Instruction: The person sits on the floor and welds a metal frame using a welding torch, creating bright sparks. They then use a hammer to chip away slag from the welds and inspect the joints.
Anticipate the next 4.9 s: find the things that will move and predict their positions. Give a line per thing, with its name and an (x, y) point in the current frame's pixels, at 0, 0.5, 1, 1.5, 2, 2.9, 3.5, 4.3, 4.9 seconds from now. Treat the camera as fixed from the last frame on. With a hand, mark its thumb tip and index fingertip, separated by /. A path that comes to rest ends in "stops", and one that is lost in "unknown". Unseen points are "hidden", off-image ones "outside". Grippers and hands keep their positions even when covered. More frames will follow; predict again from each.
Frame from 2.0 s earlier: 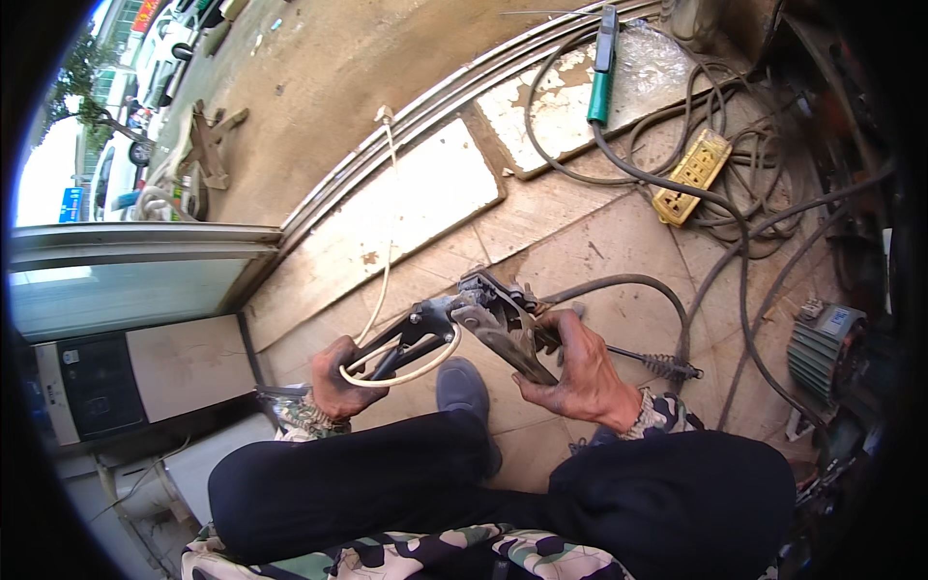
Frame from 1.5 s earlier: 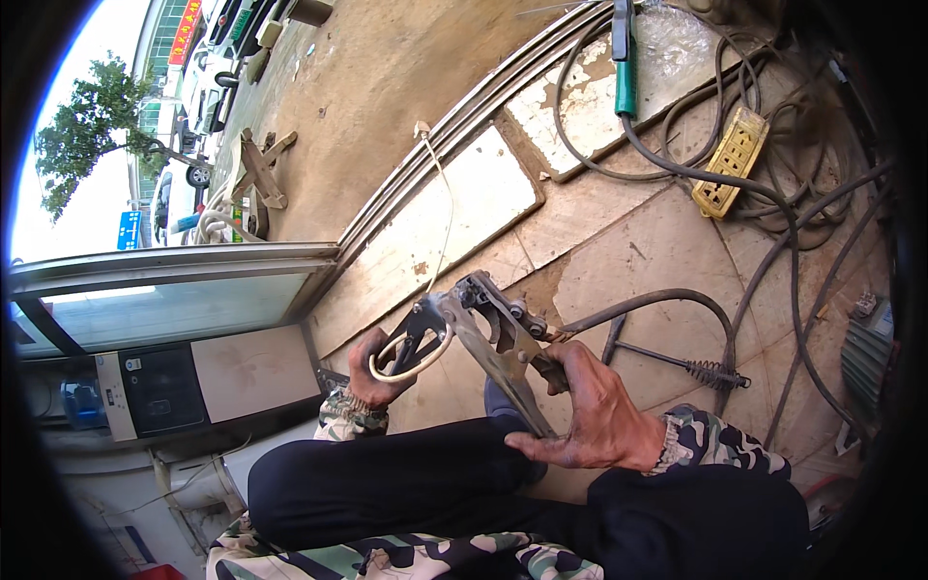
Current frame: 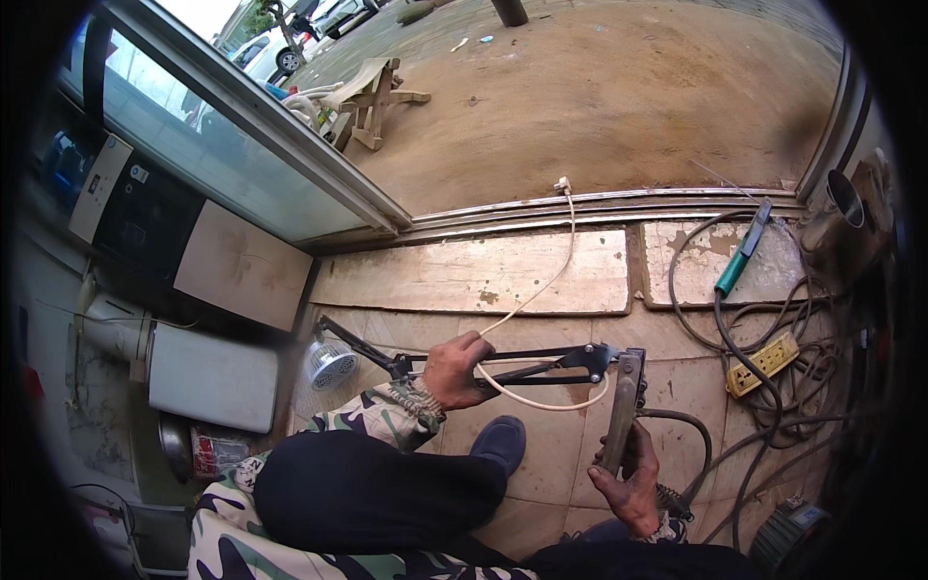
black articulated desk lamp with white cord: (508, 365) (509, 363) (509, 346) (495, 340) (506, 348) (509, 357) (489, 362) (474, 351) (504, 371)
metal welding ground clamp with cable: (626, 403) (611, 406) (596, 404) (610, 394) (631, 399) (557, 383) (525, 386) (478, 398) (549, 392)
chipping hammer with spring handle: (656, 472) (656, 472) (656, 472) (656, 472) (656, 472) (656, 472) (656, 472) (656, 472) (633, 478)
left hand: (498, 379)/(490, 354) (487, 366)/(484, 348) (480, 358)/(496, 338) (470, 362)/(487, 353) (503, 364)/(510, 360) (487, 370)/(514, 362) (481, 371)/(502, 361) (458, 379)/(474, 376) (498, 388)/(500, 379)
right hand: (586, 474)/(623, 419) (568, 493)/(617, 424) (550, 520)/(596, 436) (553, 524)/(590, 440) (564, 518)/(590, 449) (550, 547)/(547, 505) (545, 538)/(544, 500) (585, 542)/(592, 532) (623, 527)/(644, 513)

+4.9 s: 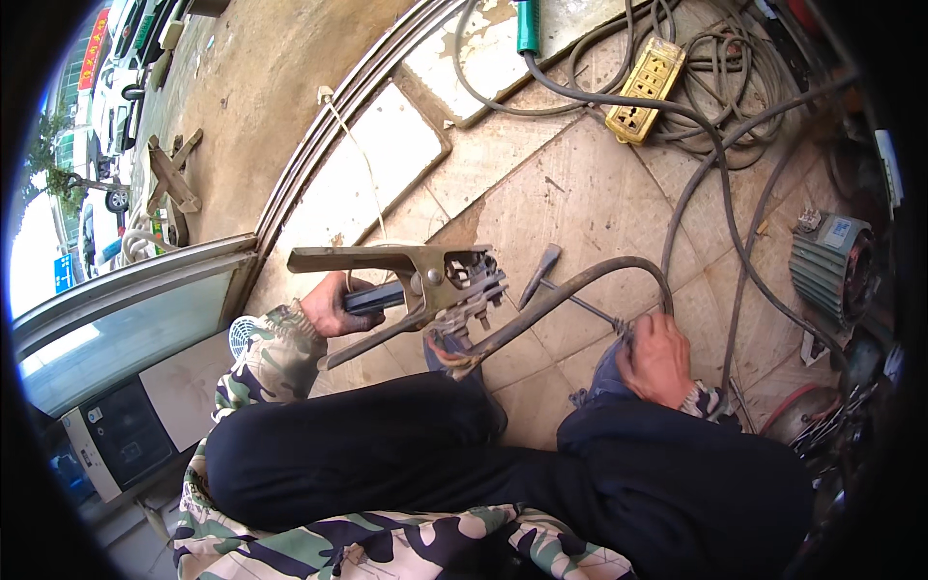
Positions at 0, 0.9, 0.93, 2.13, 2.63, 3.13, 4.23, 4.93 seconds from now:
black articulated desk lamp with white cord: (373, 299) (390, 272) (390, 272) (383, 270) (381, 278) (382, 279) (359, 291) (362, 298)
metal welding ground clamp with cable: (431, 283) (463, 251) (465, 250) (458, 244) (456, 251) (456, 253) (424, 290) (428, 301)
chipping hammer with spring handle: (583, 303) (630, 218) (646, 218) (616, 235) (588, 246) (593, 244) (620, 245) (548, 255)
left hand: (377, 317)/(379, 306) (382, 294)/(382, 283) (382, 293)/(382, 284) (381, 293)/(382, 271) (380, 289)/(382, 266) (379, 303)/(380, 283) (365, 314)/(357, 285) (370, 311)/(369, 300)
right hand: (631, 350)/(642, 323) (629, 314)/(647, 297) (640, 305)/(659, 288) (603, 314)/(612, 304) (595, 315)/(602, 306) (586, 317)/(593, 304) (607, 314)/(613, 302) (582, 316)/(588, 297)

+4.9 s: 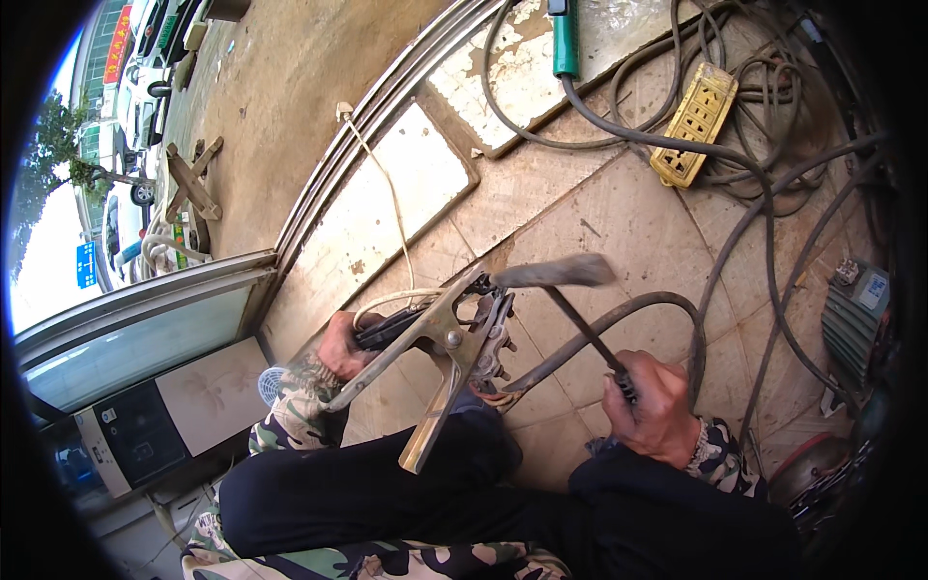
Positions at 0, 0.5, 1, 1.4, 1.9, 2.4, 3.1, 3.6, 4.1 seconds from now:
chipping hammer with spring handle: (580, 322) (577, 314) (572, 313) (608, 325) (578, 317) (576, 312) (575, 312) (589, 312) (609, 307)

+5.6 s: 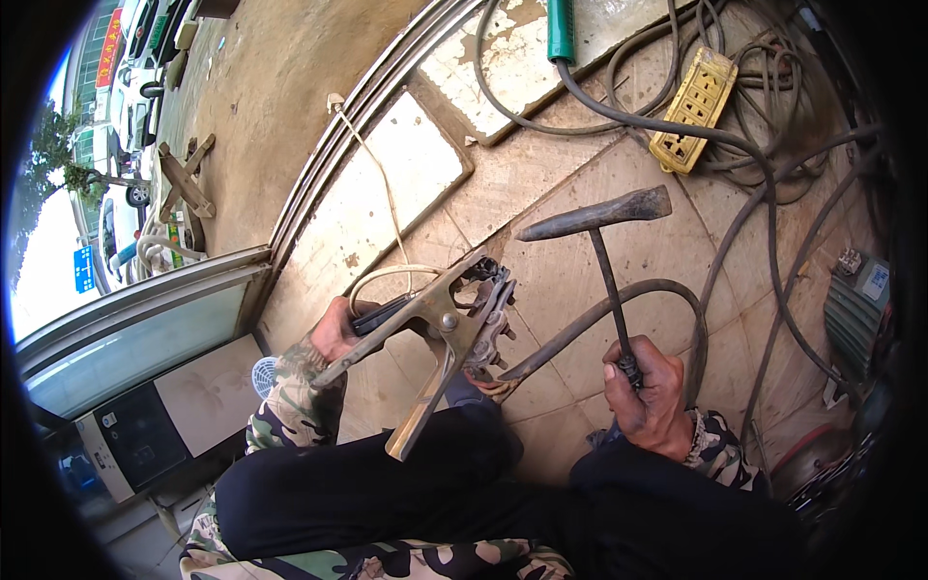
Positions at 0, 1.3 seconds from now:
chipping hammer with spring handle: (609, 283) (574, 302)

